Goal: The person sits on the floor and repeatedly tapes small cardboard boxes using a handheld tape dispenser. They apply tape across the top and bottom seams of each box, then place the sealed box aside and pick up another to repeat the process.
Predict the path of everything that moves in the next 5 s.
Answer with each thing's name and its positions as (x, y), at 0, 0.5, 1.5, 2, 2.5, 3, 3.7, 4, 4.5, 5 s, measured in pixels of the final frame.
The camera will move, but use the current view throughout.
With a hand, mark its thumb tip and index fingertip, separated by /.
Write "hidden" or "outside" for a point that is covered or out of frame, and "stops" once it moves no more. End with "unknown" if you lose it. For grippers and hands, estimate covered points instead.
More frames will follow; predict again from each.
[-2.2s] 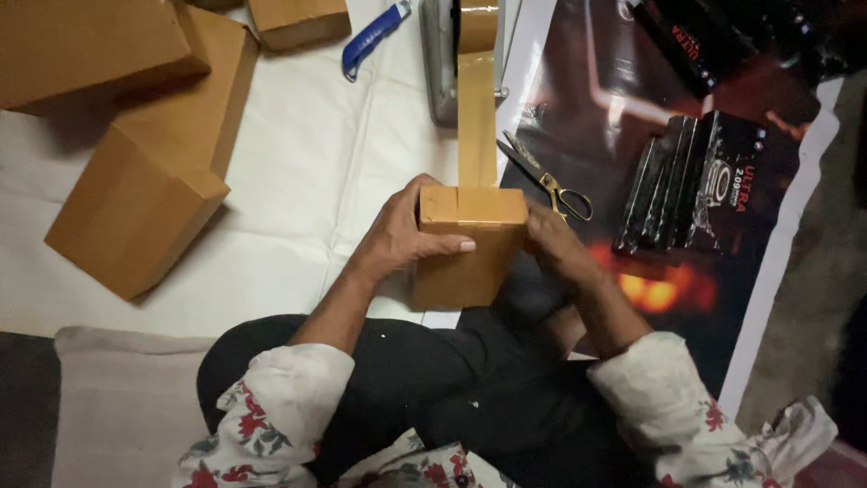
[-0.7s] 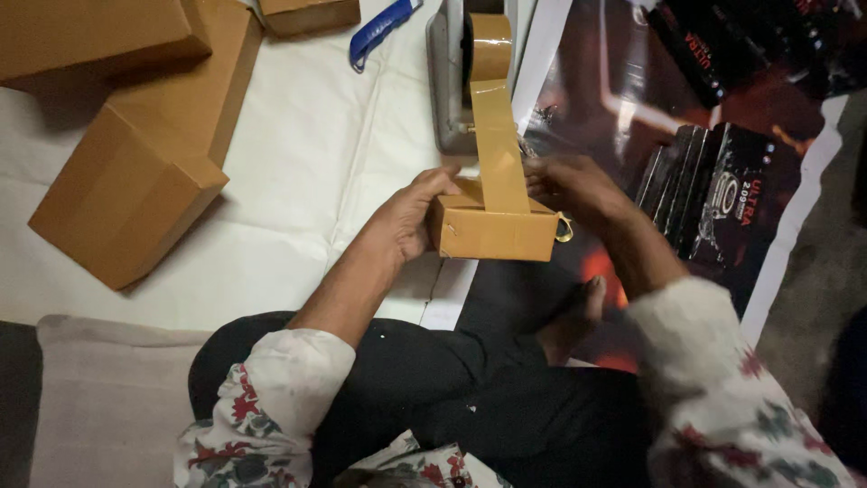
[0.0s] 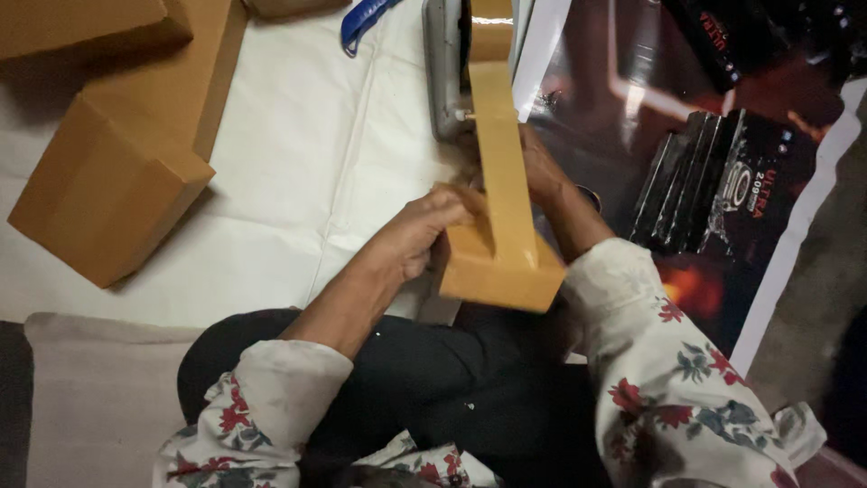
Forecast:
small brown cardboard box: (499, 255) (489, 218) (496, 236) (489, 228) (492, 225) stops
strip of brown packing tape: (504, 169) (490, 177) (497, 182) (492, 185) stops
left hand: (463, 216)/(470, 209) (463, 211)/(468, 184) (451, 155)/(416, 130) (451, 145)/(447, 160) (448, 141)/(458, 149) (442, 141)/(454, 151) (445, 139)/(458, 150) (443, 138)/(456, 148) (444, 138)/(456, 146) (481, 156)/(458, 144)
right hand: (485, 142)/(475, 139) (509, 189)/(490, 190) (513, 208)/(508, 183) (532, 192)/(519, 186) (533, 191)/(518, 172) (532, 189)/(516, 166) (537, 185)/(522, 159) stops

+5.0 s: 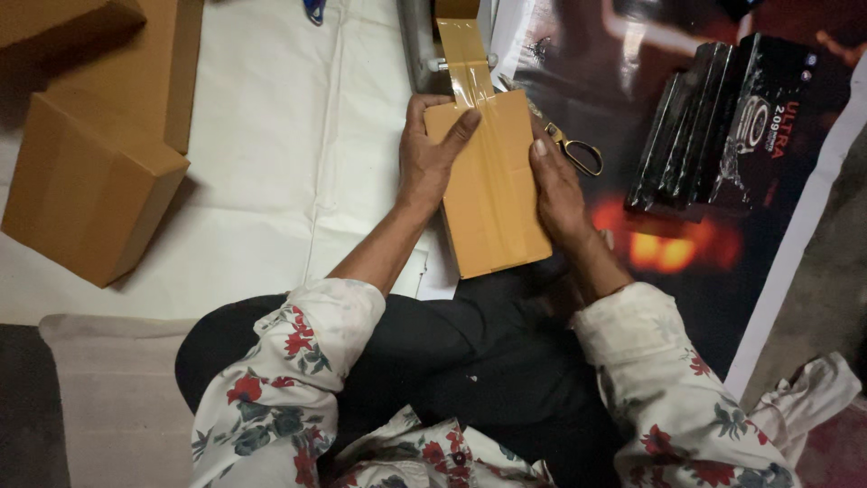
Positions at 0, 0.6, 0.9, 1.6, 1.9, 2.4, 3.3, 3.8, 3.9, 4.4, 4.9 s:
small brown cardboard box: (489, 183) (484, 188) (484, 192) (476, 193) (476, 198) (479, 202) (471, 198) (476, 198) (475, 200) stops
strip of brown packing tape: (485, 152) (483, 155) (483, 159) (479, 162) (478, 166) (477, 172) (475, 165) (477, 169) stops
left hand: (473, 116)/(450, 107) (486, 129)/(452, 105) (486, 133)/(453, 108) (456, 109)/(449, 109) (448, 106)/(446, 115) (449, 108)/(453, 116) (442, 104)/(450, 112) (472, 123)/(450, 116) (470, 118)/(450, 118) (460, 114)/(453, 125) (457, 107)/(447, 125)
right hand: (537, 144)/(522, 114) (509, 170)/(520, 121) (509, 180)/(525, 126) (479, 277)/(535, 167) (475, 277)/(533, 173) (473, 155)/(556, 85) (475, 91)/(540, 83) (493, 265)/(515, 213) (499, 238)/(523, 203) (481, 106)/(496, 115) (479, 226)/(547, 153)

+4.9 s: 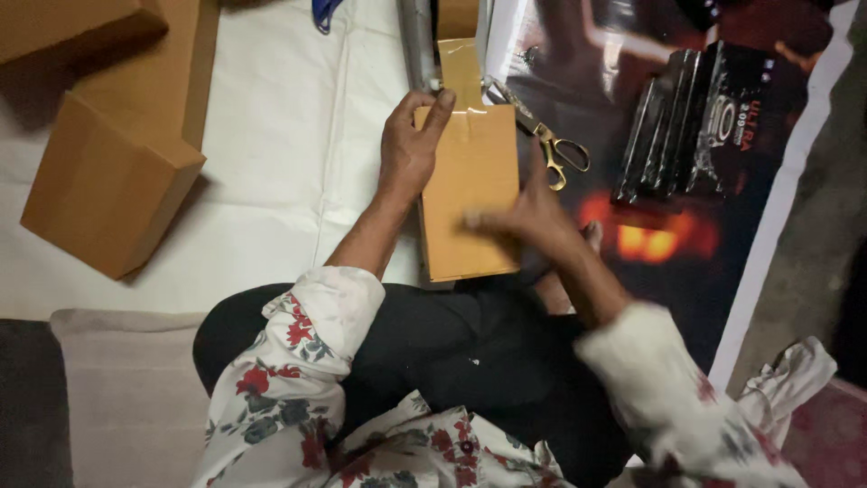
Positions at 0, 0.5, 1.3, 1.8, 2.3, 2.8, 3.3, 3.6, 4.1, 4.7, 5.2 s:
small brown cardboard box: (469, 192) (472, 189) (474, 201) (478, 216) (473, 216) (472, 207) (485, 212) (510, 276) (517, 345) (502, 339) (470, 311)
strip of brown packing tape: (470, 163) (480, 161) (474, 171) (477, 179) (470, 185) (469, 190) (483, 175) (501, 255) (506, 329) (489, 336) (470, 324)
left hand: (451, 94)/(442, 114) (453, 87)/(450, 115) (422, 85)/(456, 115) (405, 65)/(462, 98) (472, 93)/(470, 111) (464, 114)/(441, 127) (497, 140)/(497, 125) (532, 264)/(537, 239) (530, 331)/(528, 304) (515, 335)/(496, 325) (449, 312)/(440, 264)
right hand: (475, 213)/(542, 140) (466, 275)/(533, 171) (468, 151)/(481, 138) (469, 155)/(477, 146) (460, 165)/(476, 155) (458, 160)/(464, 152) (479, 211)/(515, 147) (482, 304)/(530, 230) (495, 372)/(536, 296) (475, 382)/(536, 321) (463, 355)/(499, 324)

